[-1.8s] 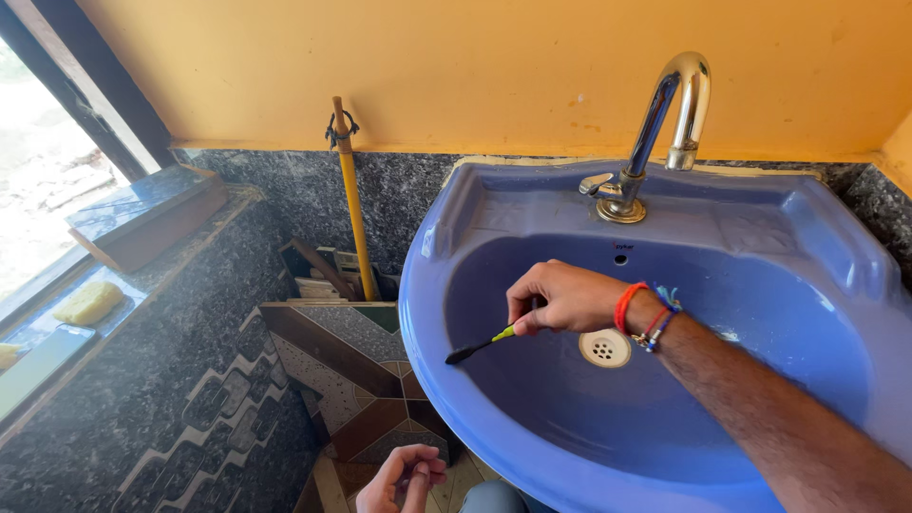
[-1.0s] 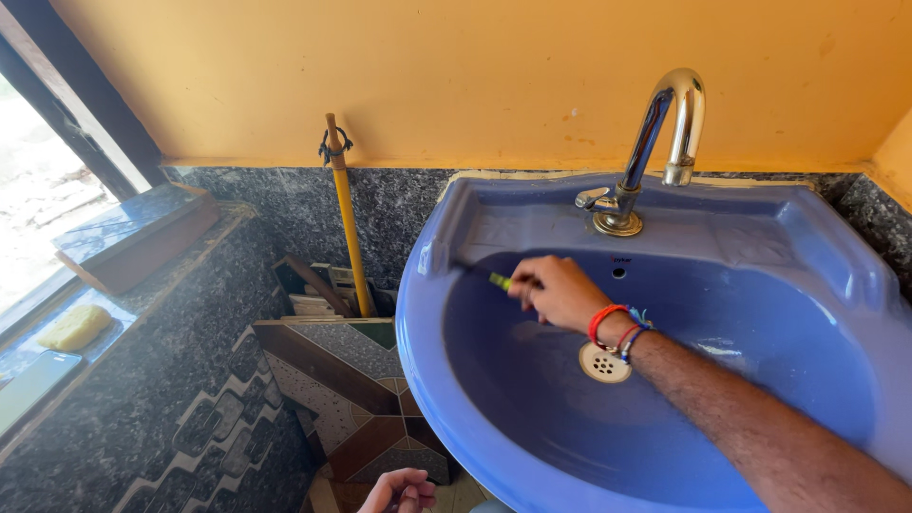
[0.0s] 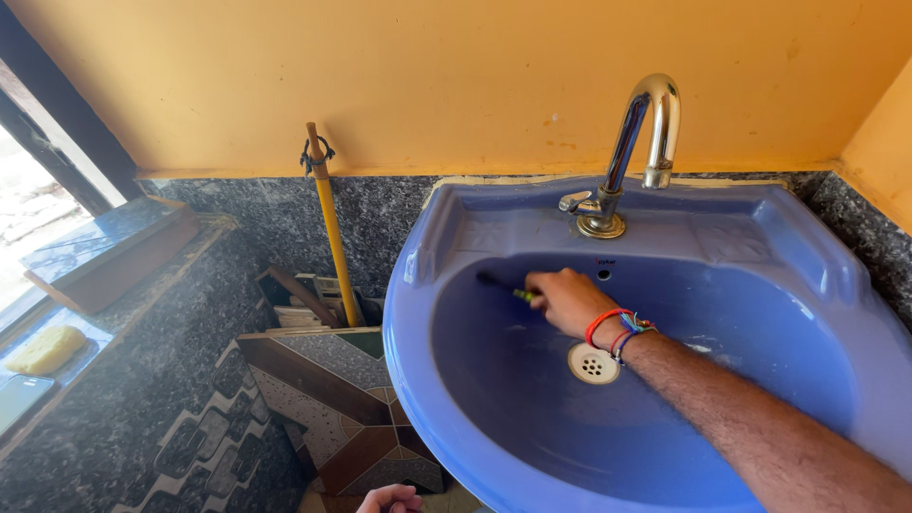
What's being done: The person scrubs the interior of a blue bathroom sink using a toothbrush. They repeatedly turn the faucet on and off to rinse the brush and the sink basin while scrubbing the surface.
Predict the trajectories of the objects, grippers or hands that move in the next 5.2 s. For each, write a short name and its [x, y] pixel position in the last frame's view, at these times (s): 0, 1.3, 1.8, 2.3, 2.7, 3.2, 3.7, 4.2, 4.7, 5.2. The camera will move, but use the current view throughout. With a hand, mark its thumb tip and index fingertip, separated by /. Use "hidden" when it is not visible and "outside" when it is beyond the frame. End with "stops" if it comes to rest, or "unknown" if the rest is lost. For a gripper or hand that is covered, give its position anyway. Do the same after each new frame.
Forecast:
green and black toothbrush: [530, 298] [531, 281] [540, 311] [535, 341] [562, 343] [693, 232] [692, 224] [691, 227] [690, 237] [687, 236]
right hand: [540, 307]/[535, 299] [550, 291]/[539, 283] [560, 309]/[555, 308] [549, 347]/[544, 342] [569, 344]/[565, 337] [692, 234]/[688, 253] [692, 222]/[685, 241] [692, 216]/[680, 236] [685, 227]/[677, 247] [686, 224]/[677, 247]

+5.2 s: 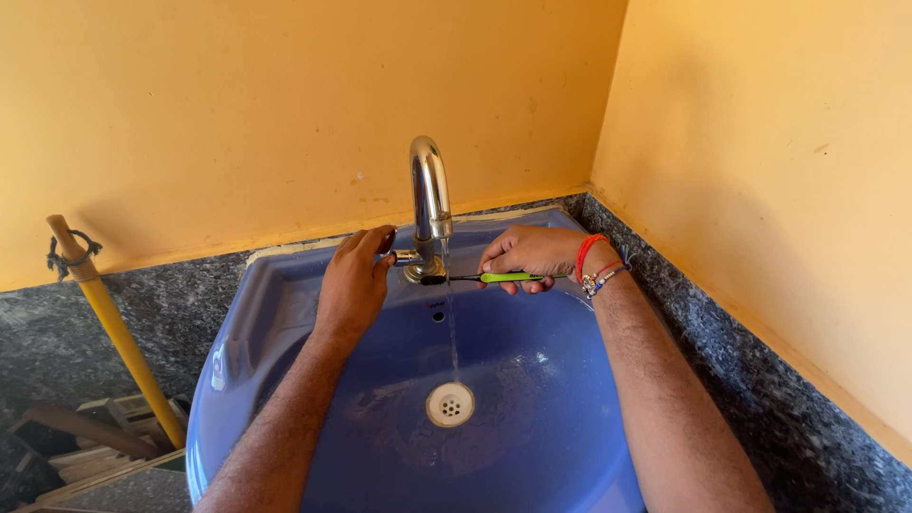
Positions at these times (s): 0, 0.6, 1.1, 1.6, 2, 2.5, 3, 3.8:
green and black toothbrush: [489, 278] [495, 289] [515, 271] [526, 287] [547, 290] [558, 283] [601, 365] [621, 341]
left hand: [391, 258]/[388, 231] [390, 261]/[389, 235] [396, 262]/[390, 255] [399, 246]/[396, 247] [396, 246]/[395, 248] [395, 247]/[393, 249] [395, 249]/[392, 251] [395, 248]/[392, 256]
right hand: [484, 269]/[484, 288] [492, 280]/[494, 301] [510, 264]/[510, 279] [536, 289]/[533, 281] [554, 281]/[551, 265] [568, 264]/[566, 250] [612, 344]/[612, 331] [632, 343]/[640, 336]

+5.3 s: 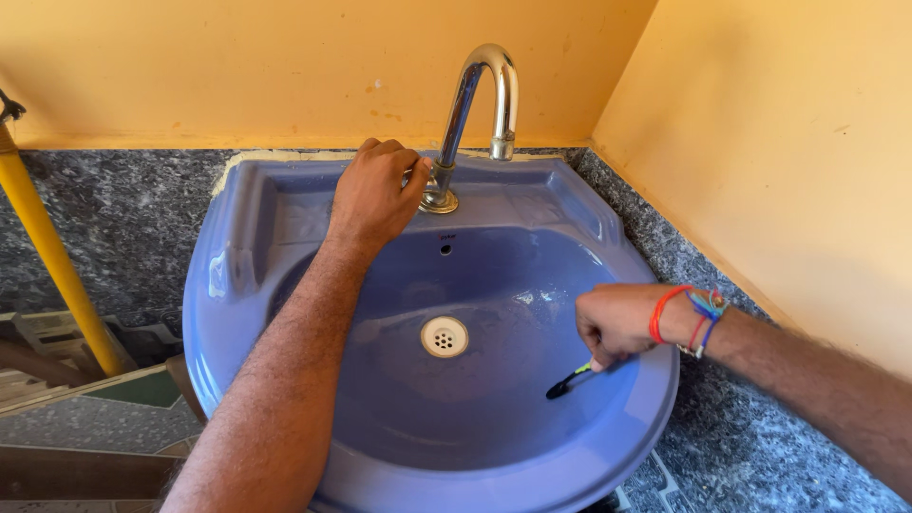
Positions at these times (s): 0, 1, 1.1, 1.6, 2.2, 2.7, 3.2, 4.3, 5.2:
green and black toothbrush: [590, 366] [575, 364] [579, 289] [572, 284] [563, 286] [558, 292] [555, 293] [544, 369] [530, 337]
right hand: [604, 360]/[604, 347] [588, 351]/[591, 338] [585, 289]/[590, 279] [579, 293]/[583, 283] [578, 286]/[578, 283] [573, 292]/[572, 288] [571, 300]/[571, 296] [545, 366]/[554, 362] [528, 352]/[540, 345]

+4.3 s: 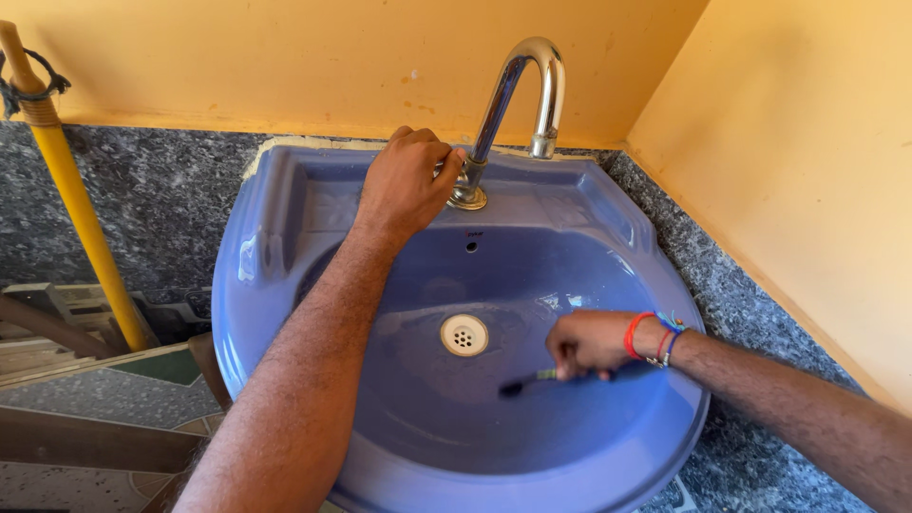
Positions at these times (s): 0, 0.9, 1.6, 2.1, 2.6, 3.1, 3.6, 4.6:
green and black toothbrush: [563, 373] [550, 340] [545, 344] [520, 407] [510, 367] [502, 348] [575, 405] [587, 336]
right hand: [564, 371]/[574, 367] [547, 355]/[560, 349] [542, 358]/[553, 353] [525, 400]/[539, 398] [512, 382]/[529, 378] [502, 365]/[509, 364] [589, 409]/[598, 400] [593, 337]/[598, 330]

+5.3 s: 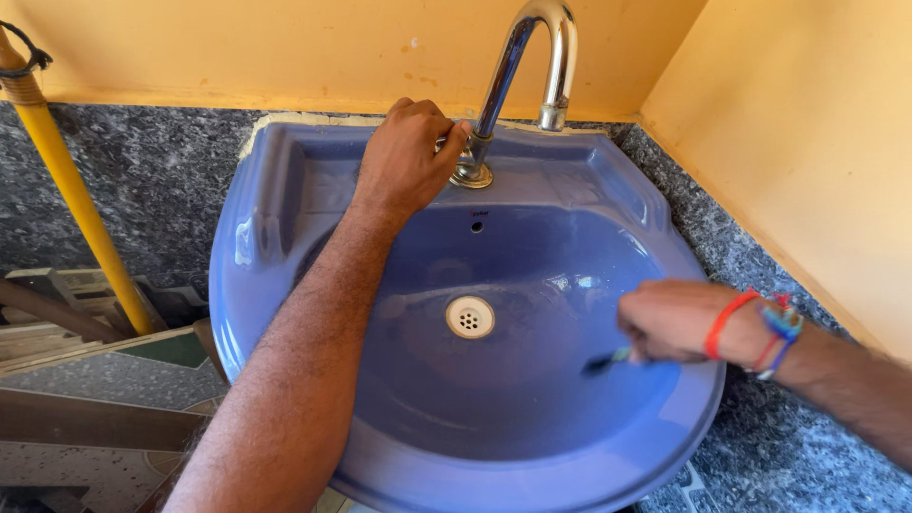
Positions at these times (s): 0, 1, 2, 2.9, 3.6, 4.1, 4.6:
green and black toothbrush: [627, 355] [650, 365] [602, 367] [651, 358] [583, 410] [595, 364] [633, 347]
right hand: [641, 356]/[651, 350] [659, 372]/[670, 366] [609, 374]/[617, 363] [652, 364]/[666, 348] [594, 416]/[603, 415] [603, 367]/[614, 366] [642, 353]/[652, 351]

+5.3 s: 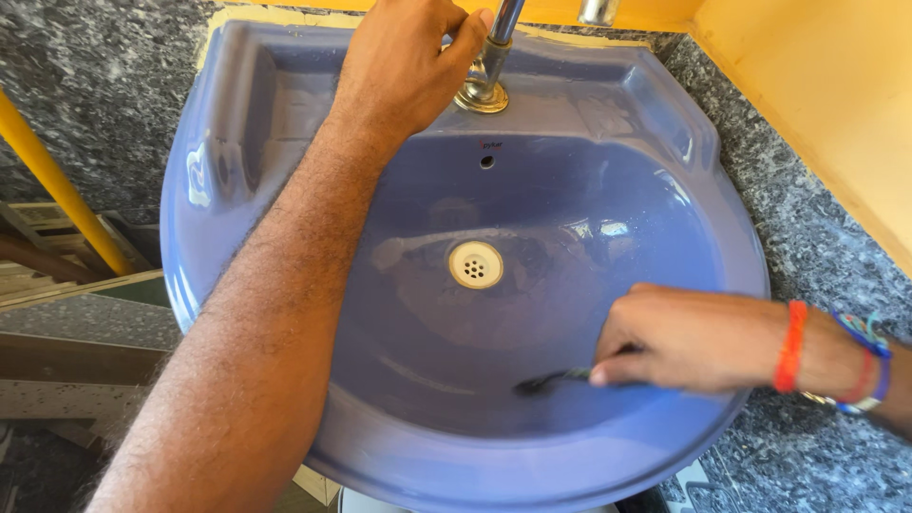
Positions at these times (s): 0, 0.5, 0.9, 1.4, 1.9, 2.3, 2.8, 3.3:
green and black toothbrush: [593, 375] [574, 346] [556, 202] [605, 143] [611, 136] [608, 142] [600, 157] [584, 170]
chrome faucet handle: [450, 41] [453, 52] [456, 74] [475, 50] [465, 52] [463, 55] [457, 53] [460, 67]
left hand: [487, 20]/[464, 50] [487, 31]/[463, 51] [491, 68]/[472, 71] [483, 13]/[456, 35] outside/[436, 40] outside/[436, 26] [455, 33]/[439, 24] [462, 71]/[464, 59]
right hand: [611, 380]/[620, 379] [579, 354]/[594, 348] [558, 194]/[555, 225] [618, 131]/[601, 166] [628, 122]/[604, 159] [620, 136]/[601, 170] [612, 148]/[596, 186] [591, 166]/[584, 197]

